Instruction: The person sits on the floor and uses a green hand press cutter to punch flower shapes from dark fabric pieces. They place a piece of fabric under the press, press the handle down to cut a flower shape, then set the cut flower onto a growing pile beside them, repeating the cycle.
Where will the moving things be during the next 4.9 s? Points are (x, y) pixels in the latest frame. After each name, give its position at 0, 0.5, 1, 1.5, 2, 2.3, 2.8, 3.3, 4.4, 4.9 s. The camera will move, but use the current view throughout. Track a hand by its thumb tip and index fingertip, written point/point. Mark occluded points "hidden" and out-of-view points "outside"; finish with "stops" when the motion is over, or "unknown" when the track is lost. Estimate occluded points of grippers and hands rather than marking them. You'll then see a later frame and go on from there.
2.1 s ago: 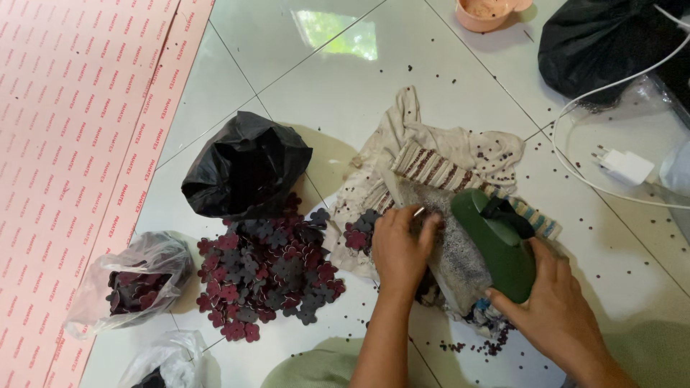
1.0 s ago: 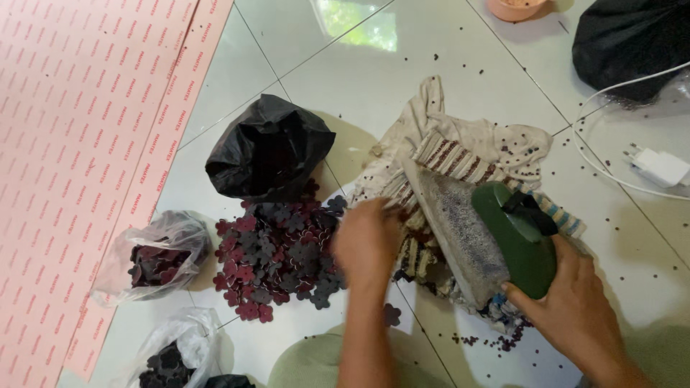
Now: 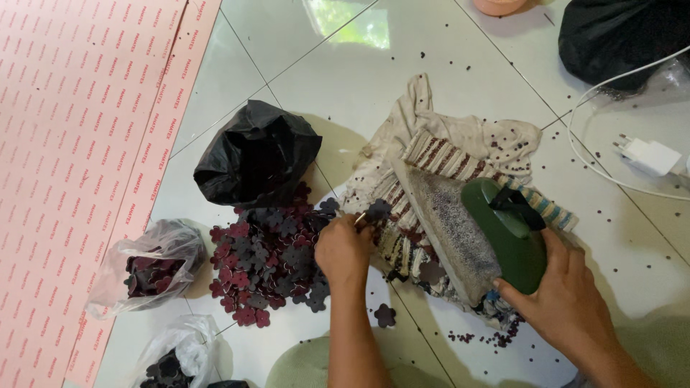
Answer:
green plastic shoe last: (507, 234) (498, 229) (507, 222) (516, 214) (521, 211) (534, 215) (501, 224) hidden (531, 248) (516, 258)
thin metal hole punch: (360, 218) (379, 206) (406, 186) (438, 188) (453, 188) (470, 197) (470, 200) (470, 204) (464, 214) (449, 211)
maroon flower cutout: hidden (405, 203) (456, 205) (456, 205) (456, 205) hidden hidden hidden hidden hidden
left hand: (372, 229)/(360, 223) (393, 204)/(386, 206) (422, 185)/(420, 179) (445, 182)/(443, 176) (458, 185)/(462, 178) (470, 201)/(472, 188) (462, 219)/(464, 210) (470, 211)/(471, 197) (464, 222)/(465, 209) (451, 211)/(456, 202)
right hand: (499, 282)/(556, 228) (490, 281)/(543, 227) (500, 272)/(552, 219) (512, 265)/(563, 211) (517, 262)/(569, 208) (530, 267)/(579, 212) (508, 278)/(547, 214) (560, 259)/(682, 216) (524, 300)/(580, 240) (527, 317)/(557, 247)

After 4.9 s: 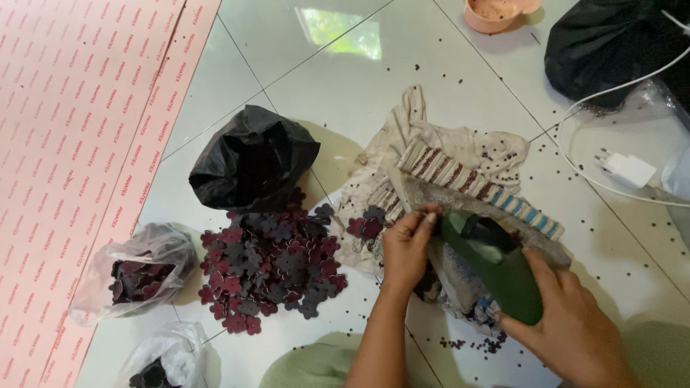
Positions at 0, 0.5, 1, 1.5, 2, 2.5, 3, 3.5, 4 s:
green plastic shoe last: (494, 264) (512, 251) (502, 240) (498, 241) (494, 247) (492, 248) (489, 251) (485, 250) (482, 249)
thin metal hole punch: (427, 214) (439, 227) (362, 216) (399, 219) (415, 217) (408, 212) (427, 232) (419, 223) (420, 230)
maroon flower cutout: hidden hidden hidden (423, 225) (432, 223) (416, 207) stops
maroon flower cutout: hidden hidden hidden (424, 227) (434, 227) (433, 230) (435, 236) (429, 237) (427, 236)
left hand: (429, 215)/(434, 206) (442, 232)/(438, 218) (370, 223)/(360, 214) (416, 215)/(414, 213) (425, 224)/(418, 213) (412, 217)/(411, 205) (434, 240)/(424, 227) (427, 234)/(414, 228) (422, 237)/(417, 229)
right hand: (504, 325)/(534, 253) (508, 298)/(555, 241) (494, 286)/(543, 233) (489, 286)/(539, 229) (485, 291)/(536, 238) (482, 293)/(531, 241) (479, 294)/(528, 239) (477, 295)/(525, 243) (474, 294)/(522, 242)

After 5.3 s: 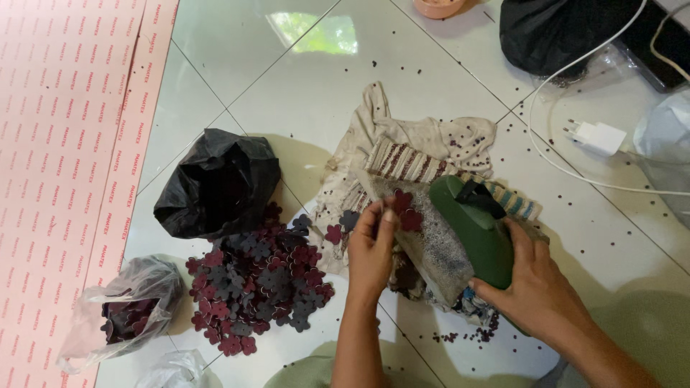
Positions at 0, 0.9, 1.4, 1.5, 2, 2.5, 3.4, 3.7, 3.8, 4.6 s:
green plastic shoe last: (474, 233) (474, 234) (607, 274) (605, 306) (506, 235) (454, 252) (461, 256) (477, 251) (477, 243) (466, 242)
thin metal hole punch: (383, 209) (395, 214) (412, 217) (414, 215) hidden hidden (393, 221) (352, 217) (360, 210) (376, 203)
left hand: (392, 213)/(394, 200) (402, 219)/(402, 214) (413, 225)/(411, 213) (413, 227)/(412, 215) (416, 230)/(414, 215) (413, 234)/(409, 233) (399, 225)/(404, 216) (348, 214)/(349, 207) (361, 207)/(361, 200) (381, 197)/(382, 189)
right hand: (473, 284)/(514, 222) (472, 289)/(512, 223) (499, 291)/(591, 227) (481, 289)/(562, 219) (477, 296)/(527, 230) (459, 310)/(494, 230) (466, 311)/(499, 238) (477, 300)/(505, 236) (478, 294)/(506, 238) (464, 292)/(507, 233)

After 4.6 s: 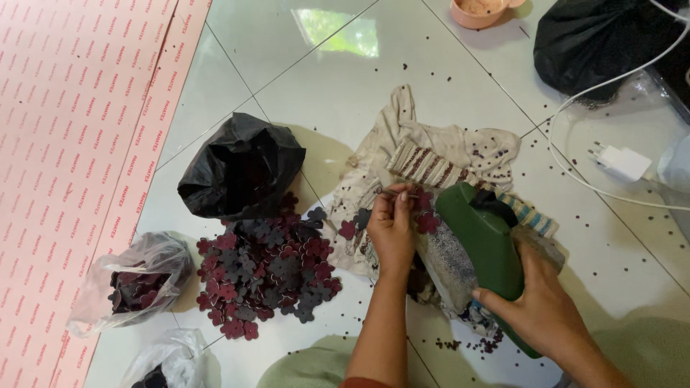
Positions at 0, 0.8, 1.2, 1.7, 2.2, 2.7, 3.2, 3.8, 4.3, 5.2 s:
green plastic shoe last: (482, 244) (448, 219) (540, 232) (470, 231) (457, 226) (463, 242) (484, 237) (478, 237) (477, 238) (468, 240)
thin metal hole punch: (399, 195) hidden hidden hidden hidden (398, 201) (407, 203) (414, 210) (421, 231) (322, 235)
maroon flower cutout: (427, 222) (427, 222) (427, 222) (427, 222) (427, 222) (427, 222) (427, 222) (427, 222) (430, 241) hidden
maroon flower cutout: (347, 230) (347, 230) (347, 230) (347, 230) (347, 230) (347, 230) (347, 230) (347, 230) (347, 230) (330, 241)
left hand: (404, 189)/(406, 182) (422, 206)/(421, 204) (423, 200)/(423, 190) (421, 210)/(423, 193) (417, 213)/(420, 198) (404, 201)/(410, 194) (411, 208)/(403, 198) (420, 209)/(414, 198) (427, 242)/(422, 222) (336, 247)/(323, 240)
right hand: (475, 291)/(523, 239) (452, 286)/(481, 215) (486, 308)/(542, 231) (477, 294)/(524, 235) (460, 280)/(505, 219) (465, 294)/(501, 229) (479, 285)/(523, 226) (476, 288)/(517, 228) (474, 289)/(518, 228) (464, 289)/(508, 228)

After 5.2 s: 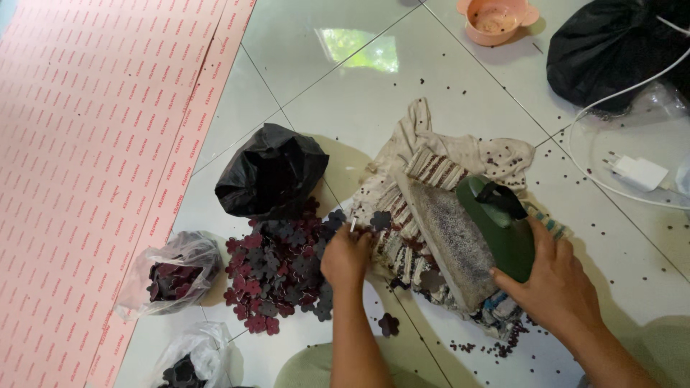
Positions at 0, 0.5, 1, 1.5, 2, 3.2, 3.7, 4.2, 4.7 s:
green plastic shoe last: (497, 227) (496, 226) (495, 228) (493, 227) (493, 228) (487, 241) (486, 241) (466, 237) (485, 262)
thin metal hole punch: (354, 224) (423, 213) (400, 207) (412, 212) (422, 216) hidden hidden hidden hidden
maroon flower cutout: (361, 231) (443, 224) (439, 225) (439, 225) (439, 225) hidden hidden hidden hidden
left hand: (367, 235)/(354, 229) (448, 233)/(430, 233) (406, 206)/(407, 197) (423, 209)/(421, 201) (431, 213)/(433, 206) (441, 227)/(439, 224) (443, 228)/(441, 221) (440, 233)/(441, 222) (418, 212)/(423, 203)
right hand: (493, 275)/(538, 216) (493, 276)/(537, 217) (491, 276)/(535, 216) (490, 277)/(535, 218) (492, 279)/(535, 219) (489, 314)/(526, 240) (491, 309)/(534, 241) (478, 300)/(518, 239) (492, 316)/(528, 257)

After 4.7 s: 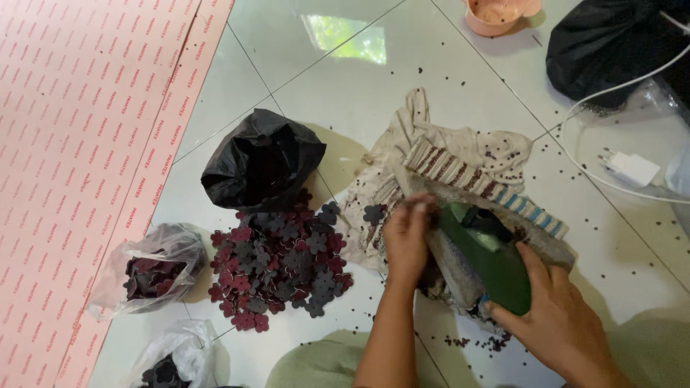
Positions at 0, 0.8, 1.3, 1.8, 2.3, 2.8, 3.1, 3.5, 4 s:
green plastic shoe last: (487, 254) (508, 238) (507, 236) (506, 237) (506, 237) (504, 237) (505, 237) (635, 257) (485, 240)
thin metal hole punch: hidden (329, 215) (389, 202) (415, 207) (411, 202) (420, 203) (428, 203) hidden hidden
maroon flower cutout with grey back: (374, 214) (374, 214) (404, 215) (440, 215) (440, 214) (440, 214) (440, 214) hidden hidden
left hand: (421, 202)/(426, 193) (340, 221)/(329, 216) (395, 213)/(388, 205) (425, 209)/(429, 204) (420, 193)/(421, 182) (430, 197)/(433, 189) (435, 204)/(437, 190) (448, 213)/(451, 201) (447, 219)/(451, 207)
right hand: (494, 309)/(530, 249) (501, 284)/(552, 234) (500, 284)/(551, 231) (500, 285)/(550, 232) (500, 286)/(549, 232) (499, 286)/(550, 232) (499, 286)/(549, 232) (535, 318)/(568, 252) (492, 301)/(545, 238)

